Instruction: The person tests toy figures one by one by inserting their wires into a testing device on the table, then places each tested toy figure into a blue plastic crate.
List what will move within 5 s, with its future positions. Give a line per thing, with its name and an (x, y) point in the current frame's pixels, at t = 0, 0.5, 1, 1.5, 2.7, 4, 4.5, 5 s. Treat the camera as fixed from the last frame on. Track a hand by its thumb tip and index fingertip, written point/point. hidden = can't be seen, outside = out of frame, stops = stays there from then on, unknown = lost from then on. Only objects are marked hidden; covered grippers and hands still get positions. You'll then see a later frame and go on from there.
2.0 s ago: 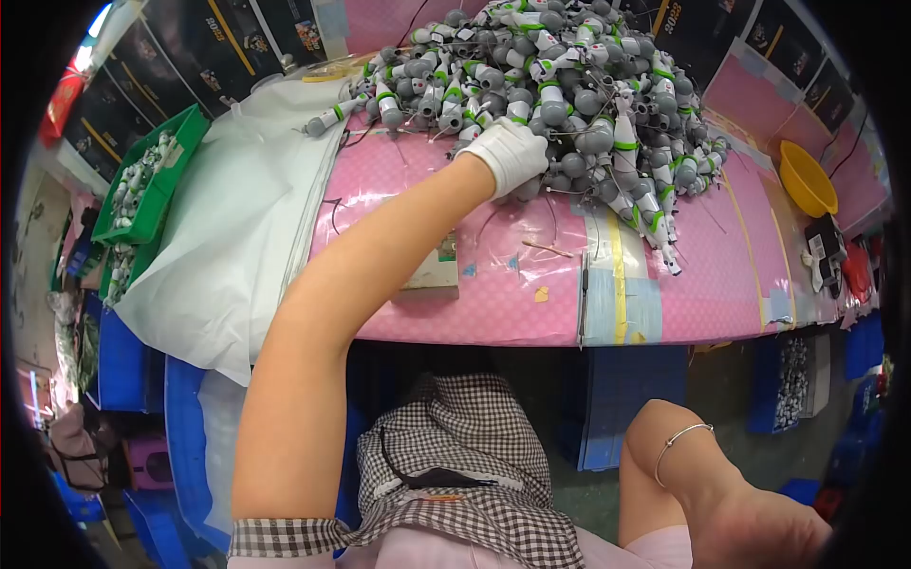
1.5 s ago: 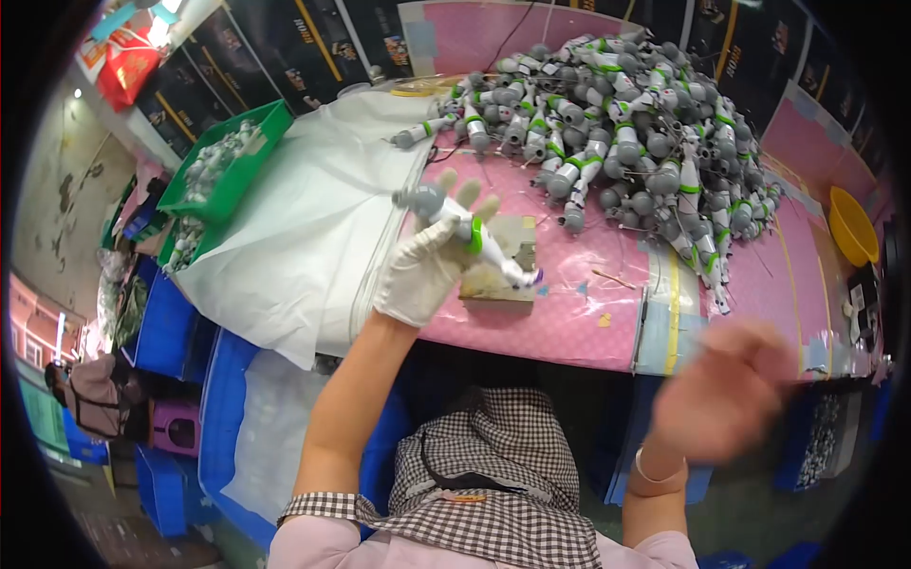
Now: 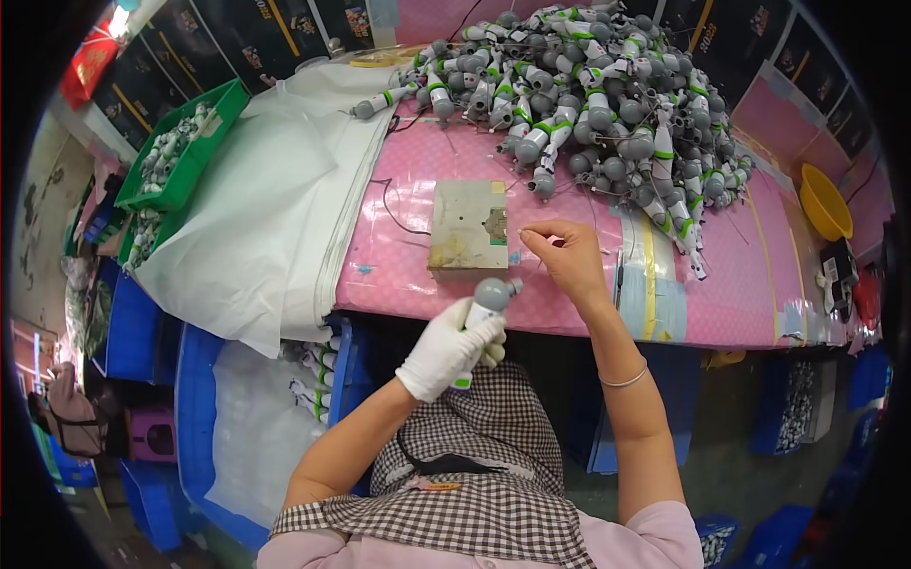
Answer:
white, grey and green toy figure: (478, 327) (469, 288) (430, 312) (282, 445) hidden hidden hidden hidden
white, grey and green toy figure: hidden hidden hidden (574, 106) (371, 301) (492, 358) (468, 285) (468, 283)
left hand: (501, 322)/(497, 320) (475, 258)/(487, 263) (424, 276)/(449, 294) (287, 450)/(277, 432) (320, 288)/(343, 259) (512, 349)/(509, 351) (465, 253)/(482, 258) (469, 252)/(481, 259)
right hand: (527, 234)/(523, 234) (518, 230)/(523, 233) (556, 170)/(548, 180) (560, 103)/(569, 90) (453, 315)/(414, 307) (542, 238)/(525, 237) (516, 229)/(516, 247) (513, 229)/(518, 248)

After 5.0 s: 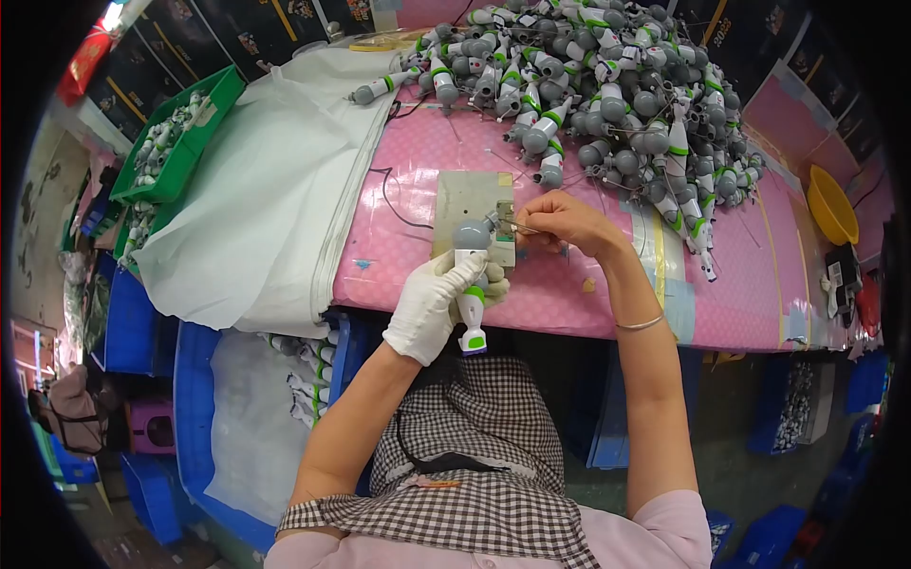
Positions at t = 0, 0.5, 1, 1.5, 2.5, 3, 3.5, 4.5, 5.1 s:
white, grey and green toy figure: (473, 283) (440, 314) (460, 293) (460, 288) (309, 442) hidden hidden hidden hidden
white, grey and green toy figure: (545, 128) (545, 128) (545, 128) (545, 128) (412, 248) (336, 327) (363, 302) (420, 328) (426, 327)
left hand: (475, 250)/(487, 256) (423, 278)/(451, 285) (454, 254)/(477, 262) (465, 255)/(476, 262) (321, 453)/(324, 446) (313, 365)/(309, 324) (310, 293)/(328, 257) (407, 332)/(417, 278) (421, 344)/(439, 284)
right hand: (521, 225)/(525, 245) (545, 232)/(539, 249) (522, 222)/(526, 240) (519, 221)/(524, 241) (567, 72)/(572, 56) (340, 353)/(339, 308) (449, 329)/(407, 306) (469, 333)/(460, 328) (608, 242)/(606, 233)

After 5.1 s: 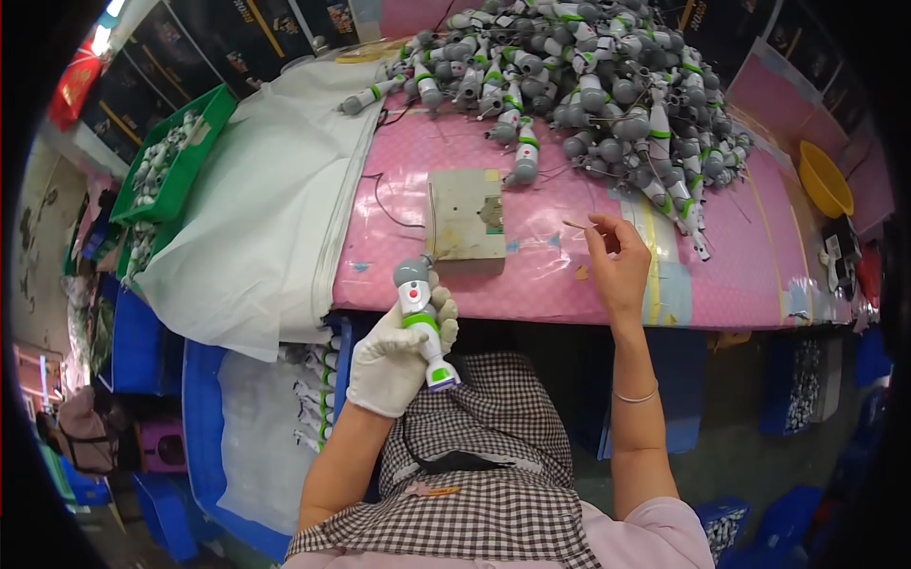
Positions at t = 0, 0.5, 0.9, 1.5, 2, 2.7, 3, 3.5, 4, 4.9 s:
white, grey and green toy figure: (421, 320) (431, 331) (444, 331) (432, 331) (454, 343) (461, 305) (463, 282) (455, 295) (334, 377) (306, 465)
white, grey and green toy figure: (527, 152) (527, 152) (527, 152) (527, 152) (527, 152) (527, 152) (527, 152) (527, 152) (514, 149) (454, 182)
thin wooden swab stick: (585, 228) (497, 295) (464, 312) hidden hidden hidden hidden hidden hidden hidden
left hand: (416, 335)/(432, 278) (407, 328)/(434, 310) (423, 322)/(448, 322) (401, 328)/(438, 326) (443, 324)/(474, 328) (476, 283)/(478, 296) (469, 250)/(479, 255) (431, 253)/(467, 263) (291, 346)/(337, 344) (325, 478)/(325, 472)
right hand: (596, 228)/(593, 219) (499, 293)/(495, 289) (468, 317)/(456, 316) (537, 283)/(534, 273) (534, 231)/(523, 214) (512, 218)/(512, 226) (511, 219)/(513, 230) (531, 173)/(524, 186) (540, 162)/(509, 147) (451, 205)/(450, 157)

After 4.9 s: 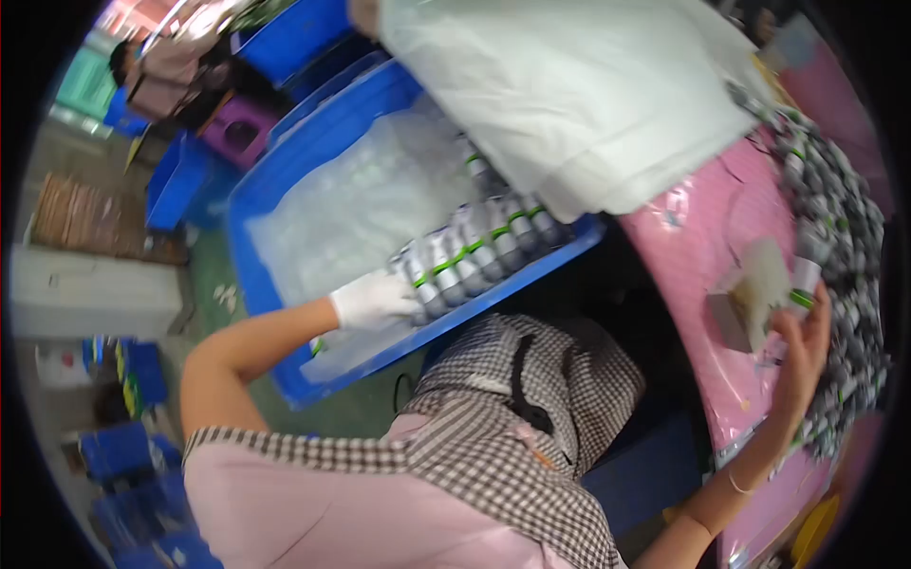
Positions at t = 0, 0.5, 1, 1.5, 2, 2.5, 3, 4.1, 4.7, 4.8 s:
white, grey and green toy figure: (801, 292) (703, 282) (724, 289) (717, 310) (705, 391) (736, 351) (741, 342) (743, 345) (727, 341) (673, 309)
left hand: (411, 319)/(417, 314) (728, 255)/(726, 229) (742, 281)/(736, 234) (738, 231)/(753, 272) (738, 362)/(720, 378) (755, 360)/(747, 350) (763, 343)/(755, 338) (769, 339)/(758, 341) (755, 307)/(748, 337) (695, 265)/(693, 303)
right hand: (792, 305)/(811, 273) (735, 332)/(705, 295) (740, 357)/(730, 320) (704, 390)/(726, 373) (787, 374)/(786, 353) (778, 342)/(774, 337) (776, 340)/(771, 347) (778, 333)/(773, 345) (820, 289)/(824, 277) (816, 278)/(814, 257)

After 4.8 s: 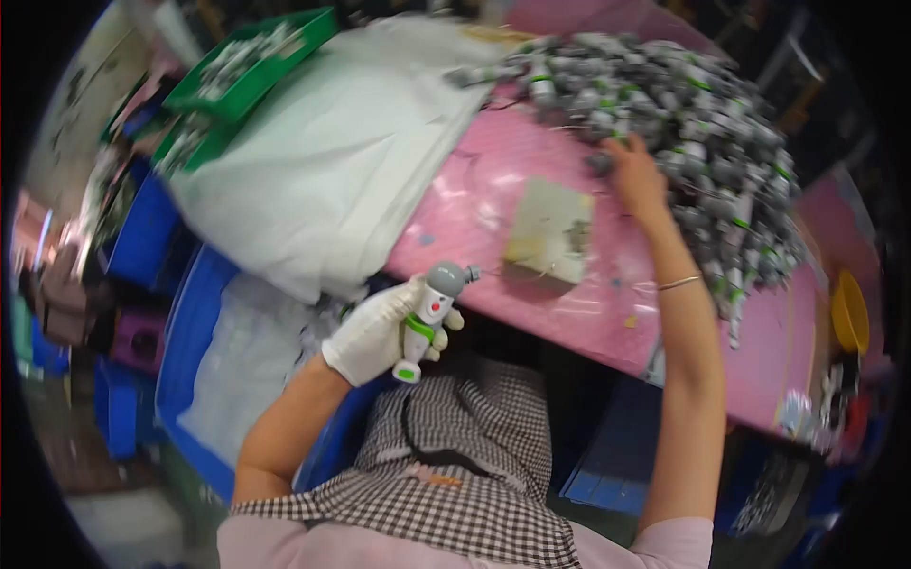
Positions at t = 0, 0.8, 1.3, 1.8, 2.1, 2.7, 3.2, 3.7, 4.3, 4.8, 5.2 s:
white, grey and green toy figure: (427, 319) (279, 485) hidden hidden hidden hidden hidden hidden hidden (264, 483) (264, 483)
white, grey and green toy figure: (612, 148) (511, 231) (395, 328) (399, 292) (404, 302) (512, 361) (537, 298) (540, 287) (379, 324) (264, 416) (297, 433)
white, grey and green toy figure: (742, 217) (742, 217) (742, 217) (742, 217) (742, 217) (742, 217) (742, 217) (742, 217) (742, 217) (669, 230) (578, 249)
left hand: (415, 275)/(452, 299) (285, 499)/(289, 494) (319, 363)/(341, 344) (343, 268)/(364, 247) (361, 263)/(414, 251) (531, 340)/(537, 341) (560, 283)/(556, 286) (561, 262)/(560, 273) (378, 289)/(398, 293) (279, 425)/(282, 408) (306, 449)/(314, 440)
right hand: (624, 159)/(610, 145) (628, 112)/(628, 102) (394, 307)/(389, 293) (464, 338)/(432, 302) (426, 376)/(410, 353) (612, 280)/(598, 265) (599, 254)/(598, 246) (595, 250)/(600, 259) (761, 226)/(764, 222) (790, 215)/(794, 223) (777, 197)/(794, 189)

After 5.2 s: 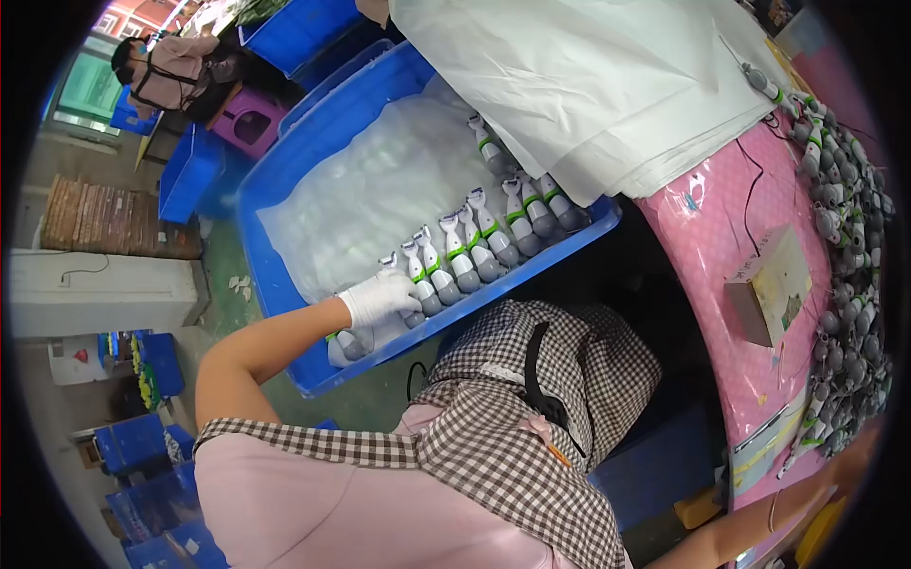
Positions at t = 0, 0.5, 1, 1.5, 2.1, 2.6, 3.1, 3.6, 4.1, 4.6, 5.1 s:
white, grey and green toy figure: (806, 334) (720, 268) (723, 273) (715, 334) (727, 366) (760, 331) (751, 342) (377, 244) (364, 318) hidden hidden
white, grey and green toy figure: (839, 229) (839, 229) (839, 229) (839, 229) (839, 229) (839, 229) (839, 229) (796, 236) (730, 246) (638, 260) (688, 266)
left hand: (402, 315)/(417, 309) (595, 237)/(601, 238) (740, 255)/(740, 231) (754, 278)/(755, 318) (756, 380)/(741, 373) (795, 323)/(781, 327) (788, 321)/(778, 335) (397, 262)/(390, 234) (389, 322)/(388, 320) (617, 252)/(630, 211) (723, 235)/(729, 214)

